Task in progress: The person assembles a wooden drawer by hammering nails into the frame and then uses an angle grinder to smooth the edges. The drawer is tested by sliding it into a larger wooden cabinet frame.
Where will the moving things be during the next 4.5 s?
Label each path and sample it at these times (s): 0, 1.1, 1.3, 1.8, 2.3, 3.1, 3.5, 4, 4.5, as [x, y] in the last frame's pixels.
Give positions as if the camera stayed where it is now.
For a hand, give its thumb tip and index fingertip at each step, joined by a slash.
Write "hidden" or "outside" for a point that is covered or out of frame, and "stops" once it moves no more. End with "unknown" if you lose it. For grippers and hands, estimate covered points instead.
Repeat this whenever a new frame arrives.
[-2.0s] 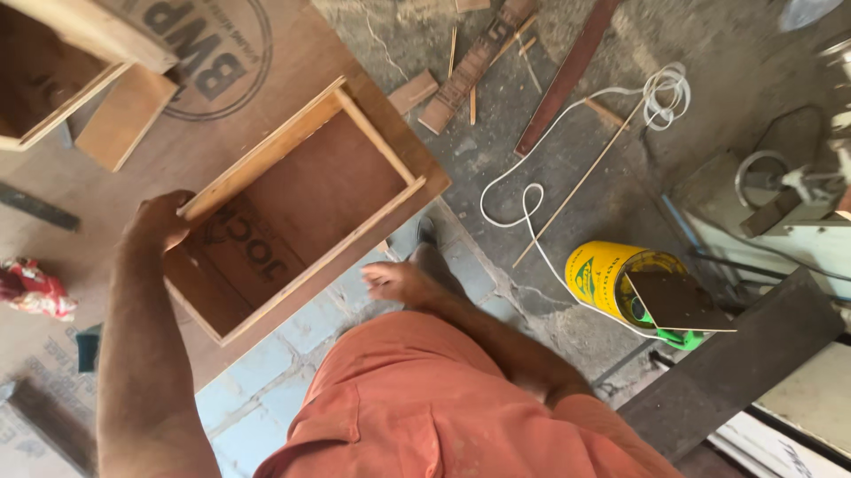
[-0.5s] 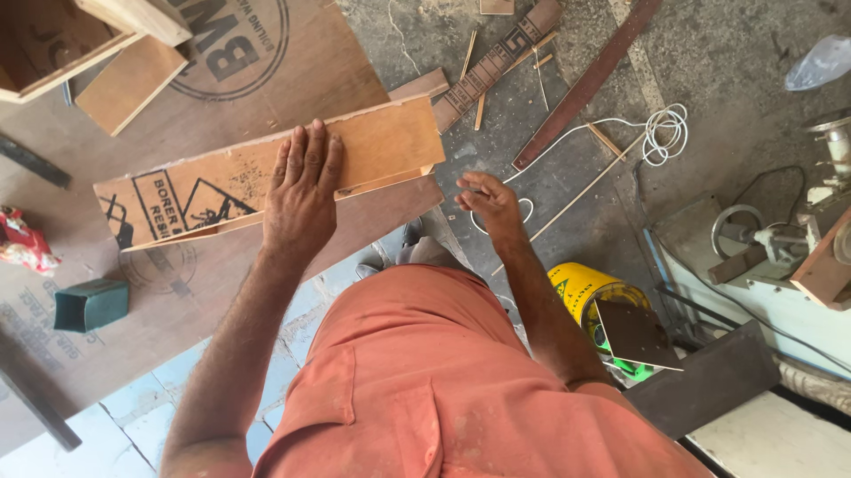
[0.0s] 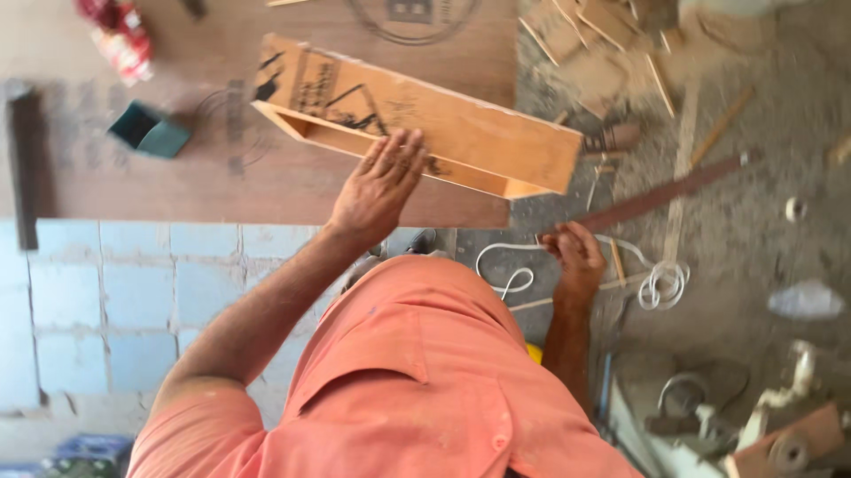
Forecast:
plywood drawer: [415, 122] [395, 108] [375, 116] [361, 114] [362, 136] [349, 145] [349, 145] hidden hidden
left hand: [392, 189]/[421, 149] [358, 222]/[358, 198] [384, 225]/[379, 190] [397, 224]/[391, 197] [413, 219]/[403, 201] [486, 284]/[489, 283] [715, 287]/[713, 292] [830, 293]/[816, 294] outside
right hand: [565, 237]/[569, 224] [508, 176]/[507, 178] [476, 196]/[473, 198] [483, 231]/[476, 218] [586, 271]/[575, 257] [599, 323]/[594, 322] [696, 333]/[723, 318] outside [811, 288]/[810, 298]

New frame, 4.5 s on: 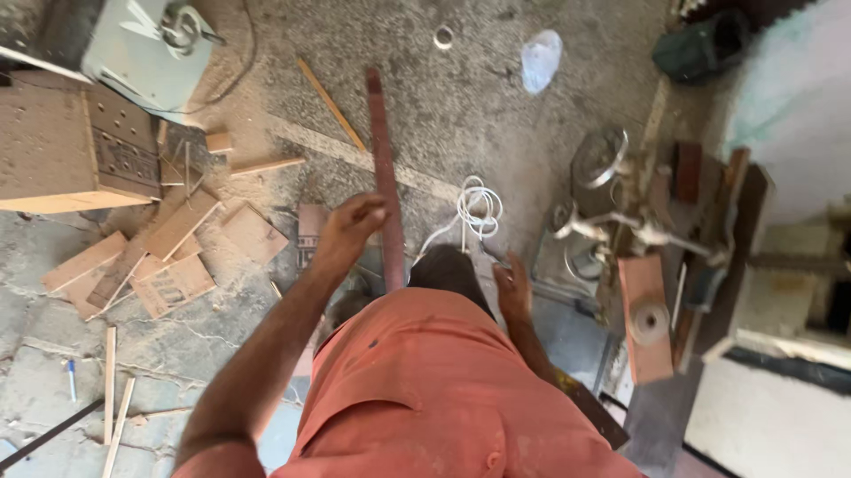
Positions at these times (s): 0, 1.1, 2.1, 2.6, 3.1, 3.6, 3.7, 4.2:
angle grinder with orange disc: hidden outside outside outside outside outside outside [187, 287]
left hand: [382, 216]/[386, 203] outside unknown
right hand: [495, 266]/[508, 252] outside outside outside outside outside outside [180, 216]/[186, 256]

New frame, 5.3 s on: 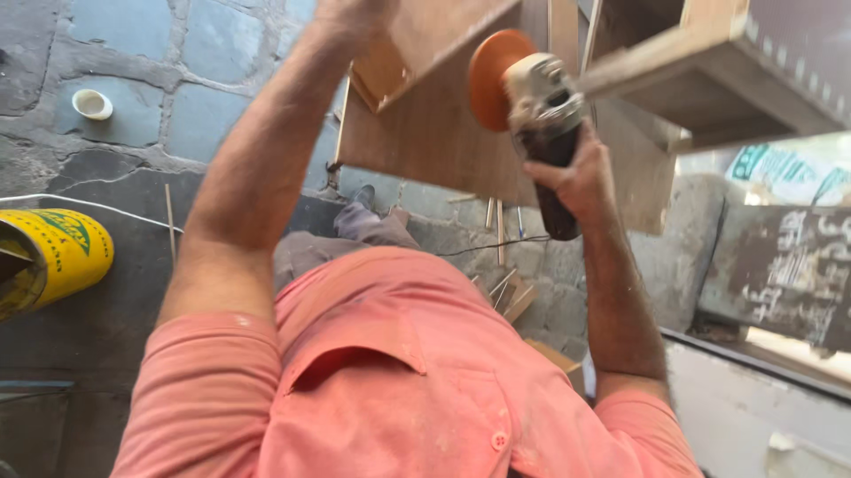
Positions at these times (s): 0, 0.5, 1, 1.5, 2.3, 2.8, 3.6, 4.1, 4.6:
plywood drawer: [432, 33] [441, 32] [427, 45] [436, 37] [462, 15] outside outside outside outside
angle grinder with orange disc: [543, 122] [475, 105] [513, 75] [552, 46] [624, 36] [466, 48] outside outside outside
left hand: [399, 35]/[395, 39] [428, 2]/[419, 10] [416, 16]/[411, 26] [421, 2]/[414, 9] outside/[408, 16] outside/[389, 21] [420, 25]/[421, 23] stops
right hand: [526, 167]/[555, 120] [493, 150]/[510, 103] [521, 121]/[539, 80] [555, 89]/[577, 39] [599, 7]/[616, 9] [481, 96]/[505, 52] outside [591, 22]/outside outside

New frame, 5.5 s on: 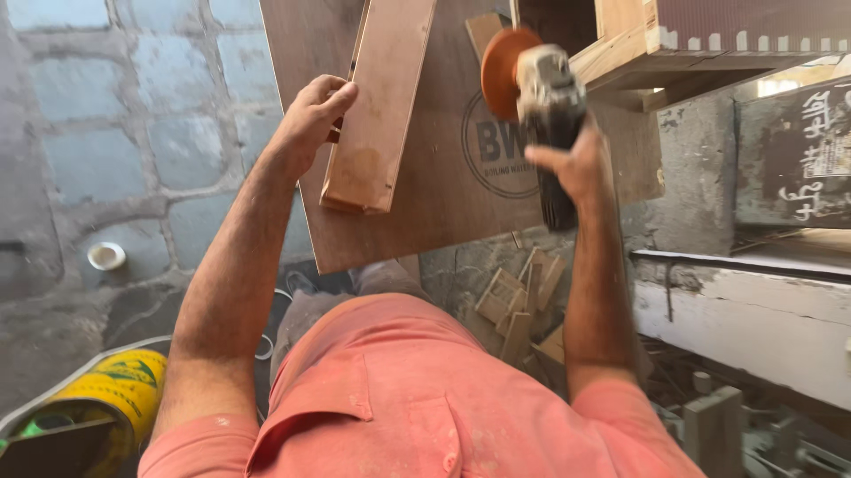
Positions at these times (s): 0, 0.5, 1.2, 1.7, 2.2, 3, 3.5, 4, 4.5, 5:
plywood drawer: [383, 86] [413, 85] [438, 54] [435, 44] [438, 33] [461, 85] [469, 84] [474, 91] [470, 86] [464, 81]
angle grinder with orange disc: [548, 113] [553, 231] [506, 314] [463, 164] [489, 208] [473, 261] [479, 249] [455, 246] [483, 254] [465, 247]
left hand: [351, 85]/[353, 93] [412, 97]/[408, 89] outside outside outside [507, 148]/[495, 141] [505, 148]/[488, 140] stops
right hand: [532, 150]/[561, 105] [524, 258]/[559, 239] [466, 320]/[499, 329] [422, 173]/[469, 195] [448, 210]/[497, 235] [471, 264]/[473, 249] [473, 253]/[475, 237] [457, 245]/[455, 235] [482, 260]/[476, 242] [465, 247]/[462, 236]

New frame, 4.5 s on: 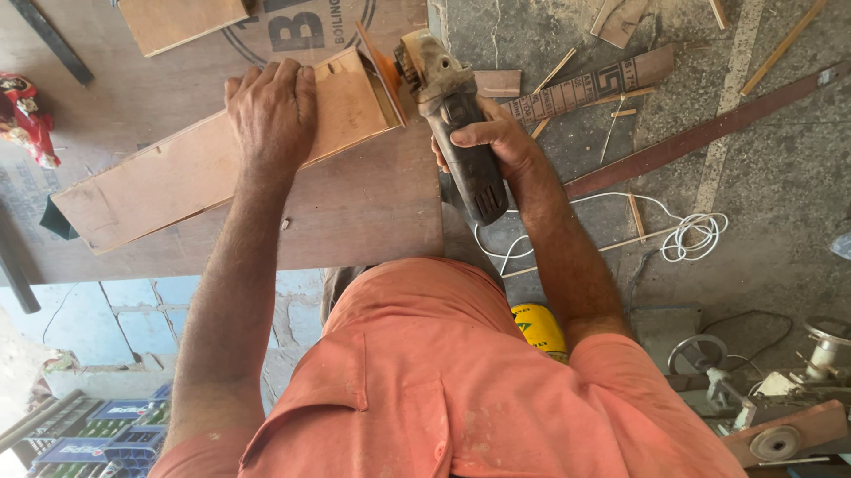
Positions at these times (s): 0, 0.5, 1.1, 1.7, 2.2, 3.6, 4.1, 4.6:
plywood drawer: [223, 157] [220, 160] [221, 160] [211, 166] [226, 163] hidden [242, 143] [256, 127]
angle grinder with orange disc: [452, 119] [445, 125] [446, 126] [509, 124] [550, 209] [462, 292] [220, 258] [213, 262]
left hand: [304, 66]/[299, 81] [304, 68]/[299, 80] [300, 67]/[294, 82] [294, 63]/[280, 36] [180, 152]/[182, 132] unknown
right hand: [457, 139]/[438, 116] [442, 138]/[433, 116] [440, 131]/[433, 119] [508, 147]/[493, 123] [550, 227]/[536, 209] [443, 320]/[468, 277] [253, 309]/[238, 246] [237, 303]/[229, 249]

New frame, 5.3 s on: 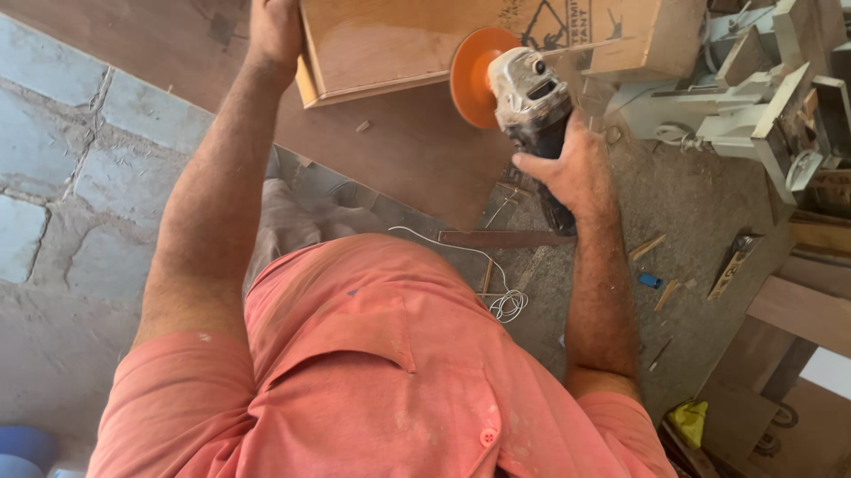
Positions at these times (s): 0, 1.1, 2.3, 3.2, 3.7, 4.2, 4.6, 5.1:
plywood drawer: [459, 40] [458, 41] [456, 35] [472, 37] [445, 34] [434, 39] [432, 38] [488, 42]
angle grinder with orange disc: [532, 113] [477, 104] [614, 88] [524, 52] [640, 55] [683, 106] [616, 91] [602, 244]
left hand: outside outside/[300, 19] outside/[297, 2] outside/[290, 26] outside/[281, 25] outside/[263, 25] outside/[269, 25] [350, 57]/[354, 33]
right hand: [518, 159]/[560, 111] [481, 161]/[513, 112] [589, 125]/[620, 90] [515, 103]/[554, 54] [615, 89]/[652, 62] [649, 131]/[686, 114] [590, 130]/[629, 100] [585, 246]/[604, 235]

